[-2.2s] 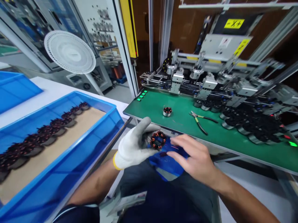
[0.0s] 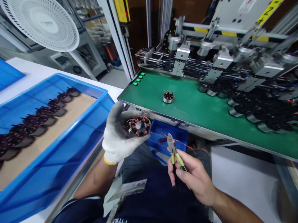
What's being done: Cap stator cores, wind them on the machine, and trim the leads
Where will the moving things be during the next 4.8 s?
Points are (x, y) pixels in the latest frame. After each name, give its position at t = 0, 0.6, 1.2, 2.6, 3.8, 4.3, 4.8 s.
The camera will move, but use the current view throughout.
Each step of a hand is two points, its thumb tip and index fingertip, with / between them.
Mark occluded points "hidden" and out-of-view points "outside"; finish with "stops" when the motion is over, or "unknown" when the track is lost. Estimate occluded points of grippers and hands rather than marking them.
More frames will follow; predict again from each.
copper-wound stator: (140, 126) (153, 137) (151, 145) (149, 144) (141, 138) (92, 132) (65, 102)
green and black cutting pliers: (176, 156) (177, 133) (161, 138) (160, 167) (201, 104) stops
left hand: (151, 138)/(122, 102) (150, 148)/(154, 113) (145, 154)/(155, 122) (144, 156)/(155, 121) (142, 153)/(141, 122) (98, 142)/(93, 112) (75, 104)/(70, 101)
right hand: (175, 169)/(167, 161) (179, 147)/(166, 127) (166, 151)/(150, 131) (169, 194)/(159, 183) (199, 107)/(202, 104) (200, 109)/(202, 105) unknown

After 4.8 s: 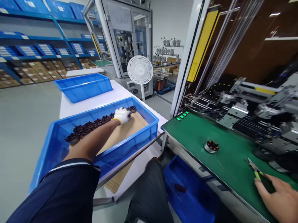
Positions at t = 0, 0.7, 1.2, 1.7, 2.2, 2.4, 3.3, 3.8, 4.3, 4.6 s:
copper-wound stator: (211, 147) (211, 147) (207, 156) (215, 207) (188, 165) (184, 163) (190, 164) (184, 161) (196, 189) hidden
green and black cutting pliers: (257, 172) (257, 172) (257, 172) (257, 172) (257, 172) (258, 175) outside outside (233, 188) (224, 194)
left hand: (133, 118)/(131, 114) (197, 148)/(201, 129) (210, 167)/(213, 137) (206, 210)/(236, 195) (194, 179)/(181, 142) (191, 177)/(179, 141) (201, 178)/(185, 142) (196, 175)/(181, 138) (193, 203)/(205, 159) unknown

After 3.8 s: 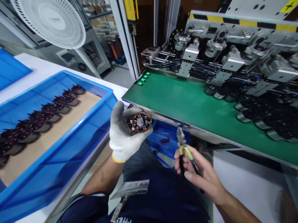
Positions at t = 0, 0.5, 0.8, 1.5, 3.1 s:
copper-wound stator: (140, 123) (160, 141) hidden hidden hidden
green and black cutting pliers: (185, 152) (182, 127) (172, 137) (170, 156) (186, 100)
left hand: (153, 130)/(125, 100) (160, 151)/(160, 112) unknown
right hand: (186, 170)/(179, 148) (191, 149)/(172, 121) (185, 157)/(162, 130) (182, 185)/(161, 148) (186, 108)/(189, 99)

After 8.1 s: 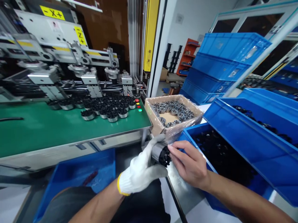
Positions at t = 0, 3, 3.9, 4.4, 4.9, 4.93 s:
steel stator core: hidden (157, 147) (162, 153) (162, 154) (159, 156) (159, 156)
black plastic stator cap: (165, 157) (151, 148) hidden hidden hidden hidden

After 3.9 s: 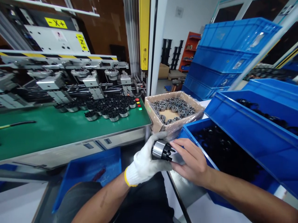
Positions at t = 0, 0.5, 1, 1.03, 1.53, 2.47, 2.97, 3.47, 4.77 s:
steel stator core: (159, 149) (159, 150) (157, 152) (157, 152) (156, 152) (157, 153) (161, 148) (176, 147) (168, 149)
black plastic stator cap: (167, 152) (166, 152) (165, 154) (165, 154) (164, 154) (161, 158) (165, 153) hidden (169, 155)
left hand: (170, 166)/(163, 136) (163, 158)/(161, 136) unknown
right hand: (171, 157)/(169, 143) (166, 159)/(166, 145) (165, 161)/(165, 144) (166, 161)/(165, 144) (167, 160)/(164, 147) (167, 158)/(164, 155) (170, 150)/(170, 148) (183, 146)/(180, 135) (171, 155)/(172, 144)

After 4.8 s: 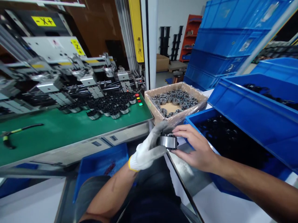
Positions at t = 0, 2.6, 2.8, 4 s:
steel stator core: hidden (173, 104) (145, 134) (152, 146)
black plastic stator cap: hidden hidden (202, 125) (157, 150)
left hand: (167, 148)/(167, 123) (164, 106)/(173, 99) (142, 144)/(151, 119) (158, 164)/(157, 131)
right hand: (172, 148)/(172, 136) (204, 132)/(205, 139) (197, 125)/(203, 126) (166, 152)/(157, 145)

